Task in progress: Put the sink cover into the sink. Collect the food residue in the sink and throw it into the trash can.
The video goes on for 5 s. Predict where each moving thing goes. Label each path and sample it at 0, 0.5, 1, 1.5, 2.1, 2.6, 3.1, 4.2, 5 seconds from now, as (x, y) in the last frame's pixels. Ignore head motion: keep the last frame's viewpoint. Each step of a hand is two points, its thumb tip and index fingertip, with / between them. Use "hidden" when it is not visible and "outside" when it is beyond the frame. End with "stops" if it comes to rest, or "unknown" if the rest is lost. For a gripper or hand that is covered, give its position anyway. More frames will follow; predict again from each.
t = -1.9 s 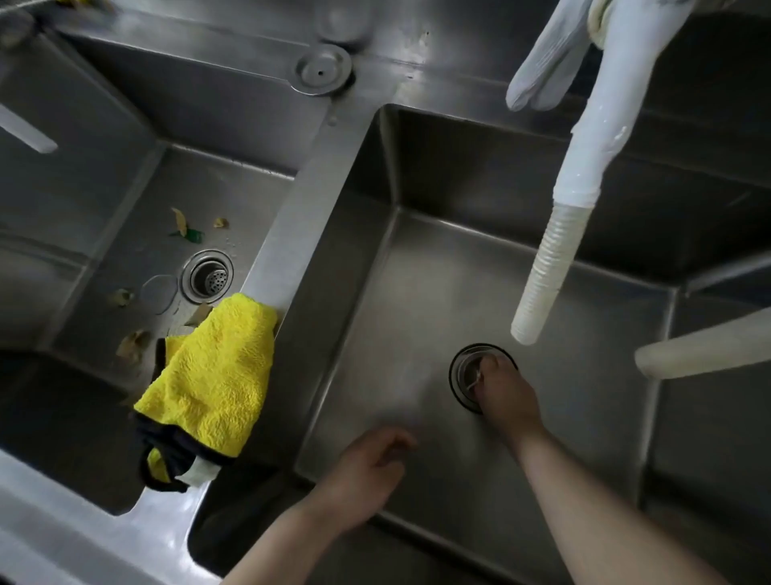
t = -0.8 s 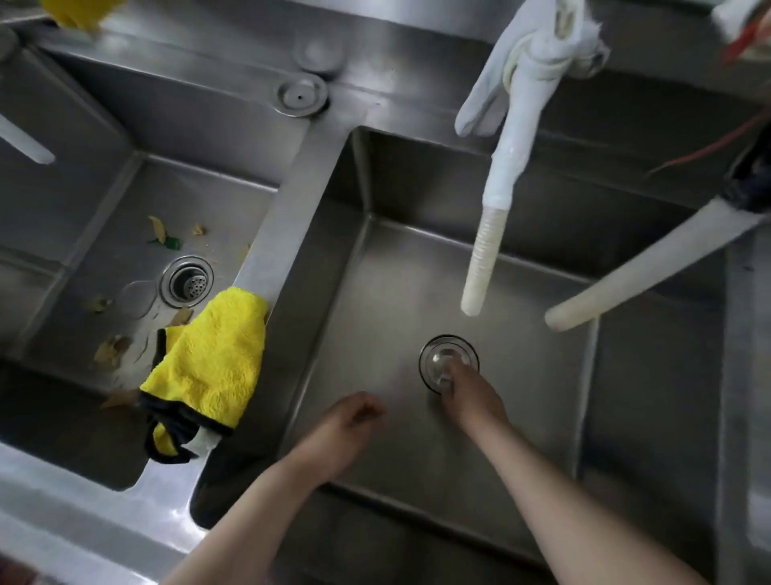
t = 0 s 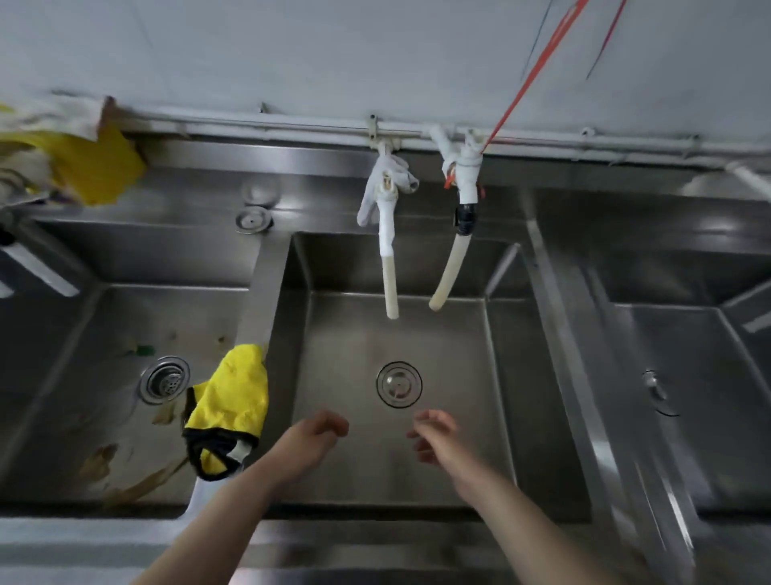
handful of vegetable scraps: (98, 462) (98, 462) (98, 462) (98, 462) (98, 462) (98, 462) (111, 465) (92, 429) hidden
handful of vegetable scraps: (164, 414) (164, 414) (164, 414) (164, 414) (164, 414) (164, 414) (164, 414) (188, 417) (199, 408)
left hand: (329, 443)/(349, 437) (262, 500)/(282, 479) (109, 527)/(124, 512) outside (5, 458)/(27, 445) (79, 440)/(85, 439) (90, 445)/(94, 436) (77, 425)/(69, 406) (103, 411)/(118, 403)
right hand: (415, 428)/(414, 423) (364, 462)/(361, 462) (249, 470)/(245, 468) (132, 460)/(131, 456) (124, 428)/(121, 432) (142, 471)/(145, 466) (169, 463)/(170, 453) (193, 412)/(193, 407) (195, 403)/(193, 410)

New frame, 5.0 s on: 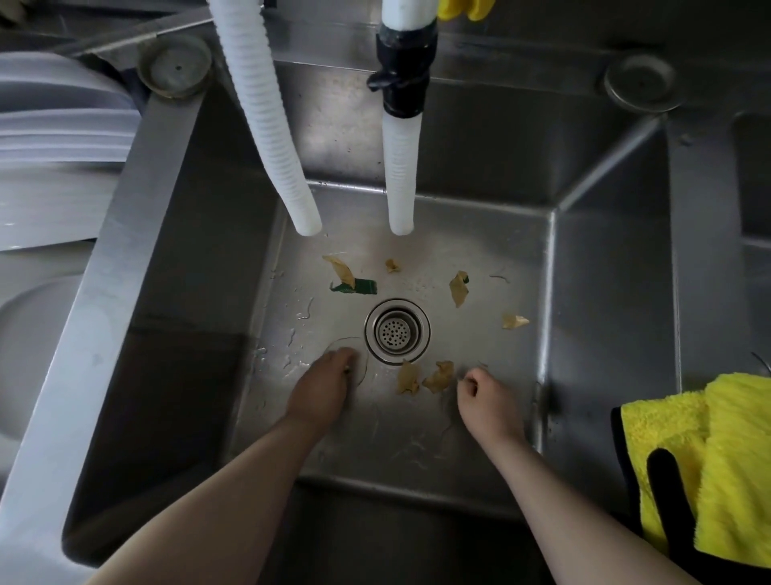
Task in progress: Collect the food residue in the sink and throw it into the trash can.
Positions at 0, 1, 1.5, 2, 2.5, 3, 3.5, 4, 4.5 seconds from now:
handful of vegetable scraps: hidden hidden (342, 286) (346, 289) (363, 286) (385, 273) hidden hidden hidden
handful of vegetable scraps: (466, 385) (454, 369) (517, 328) (518, 326) (491, 306) (464, 285) (459, 315) (452, 352) hidden
left hand: (343, 373)/(355, 361) (386, 363)/(381, 361) (348, 298)/(353, 290) (354, 290)/(351, 281) (364, 285)/(360, 282) (394, 266)/(395, 256) (384, 278)/(384, 279) (376, 319)/(389, 319) (402, 440)/(403, 470)
right hand: (464, 379)/(464, 390) (455, 364)/(457, 368) (521, 322)/(527, 323) (517, 325)/(528, 326) (505, 320)/(503, 325) (473, 277)/(476, 278) (462, 300)/(463, 304) (456, 333)/(467, 331) (489, 449)/(488, 467)

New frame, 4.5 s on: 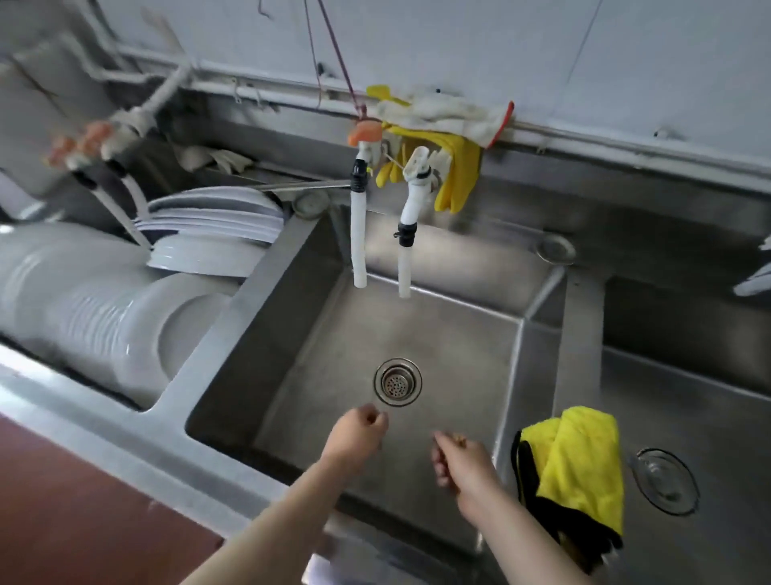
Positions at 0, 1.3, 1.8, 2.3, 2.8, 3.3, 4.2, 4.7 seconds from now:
left hand: (383, 416)/(380, 434) outside outside outside outside unknown
right hand: (435, 436)/(431, 445) outside outside outside outside unknown

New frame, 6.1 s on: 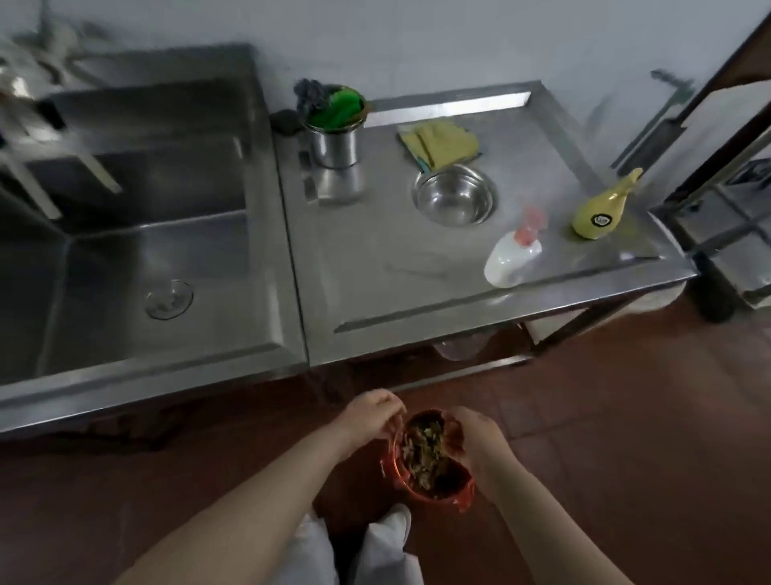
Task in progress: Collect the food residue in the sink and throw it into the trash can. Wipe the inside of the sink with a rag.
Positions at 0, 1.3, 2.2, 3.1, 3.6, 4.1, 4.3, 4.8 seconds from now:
left hand: (398, 406)/(404, 414) outside outside outside outside outside outside outside
right hand: (443, 426)/(449, 407) outside outside outside outside outside outside outside

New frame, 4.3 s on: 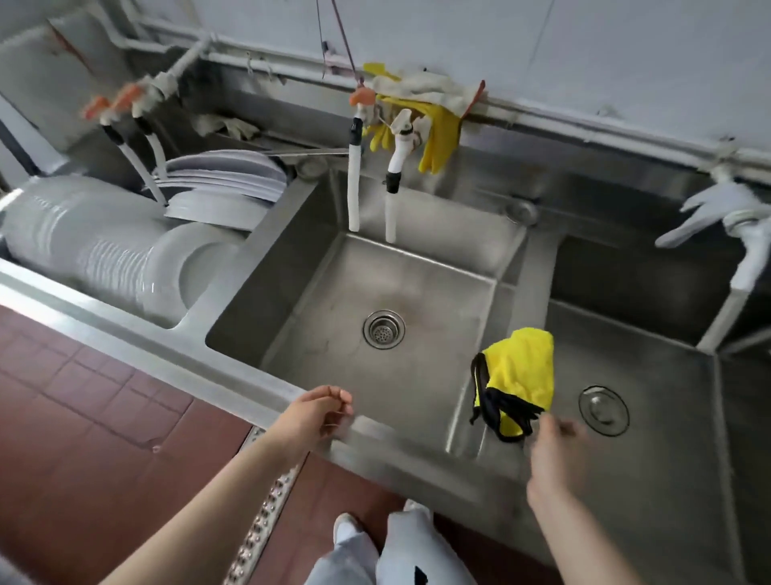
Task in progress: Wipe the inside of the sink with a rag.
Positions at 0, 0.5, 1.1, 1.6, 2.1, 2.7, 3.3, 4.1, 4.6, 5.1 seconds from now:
yellow rag with black trim: (513, 381) (513, 381) (513, 381) (505, 375) (466, 347) (440, 341) (438, 352) (422, 368) (421, 351) (423, 315)
left hand: (336, 411)/(349, 403) (372, 372)/(386, 363) (392, 360)/(406, 357) (402, 357)/(416, 356) (434, 321)/(454, 346) (440, 322)/(442, 316) (410, 314)/(409, 308) (452, 346)/(426, 350) (425, 342)/(428, 334) (429, 307)/(428, 306)
right hand: (543, 417)/(541, 423) (540, 376)/(536, 401) (519, 379)/(531, 385) (503, 373)/(514, 372) (471, 350)/(475, 336) (461, 343)/(455, 334) (467, 345)/(461, 343) (418, 374)/(417, 352) (473, 334)/(468, 321) (512, 297)/(528, 269)

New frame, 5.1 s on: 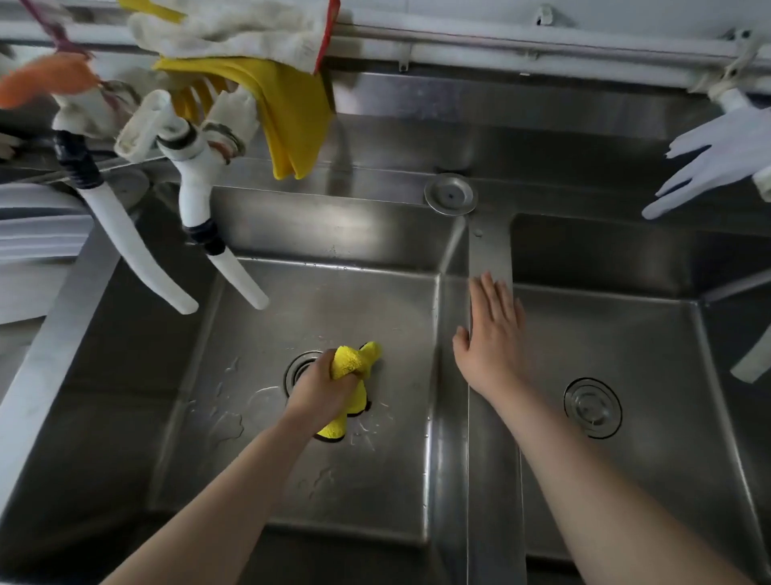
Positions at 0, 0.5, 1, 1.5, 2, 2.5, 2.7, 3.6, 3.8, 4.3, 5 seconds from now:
yellow rag with black trim: (348, 386) (385, 294) (418, 301) (413, 302) (405, 324) (398, 368) (395, 393) (389, 467) (389, 475) (388, 478) (388, 454)
left hand: (352, 379)/(352, 369) (384, 290)/(386, 279) (411, 273)/(435, 284) (430, 301)/(428, 279) (425, 352)/(421, 315) (411, 407)/(417, 369) (405, 434)/(414, 395) (386, 509)/(407, 475) (380, 520)/(403, 496) (404, 527)/(424, 478) (367, 486)/(403, 466)

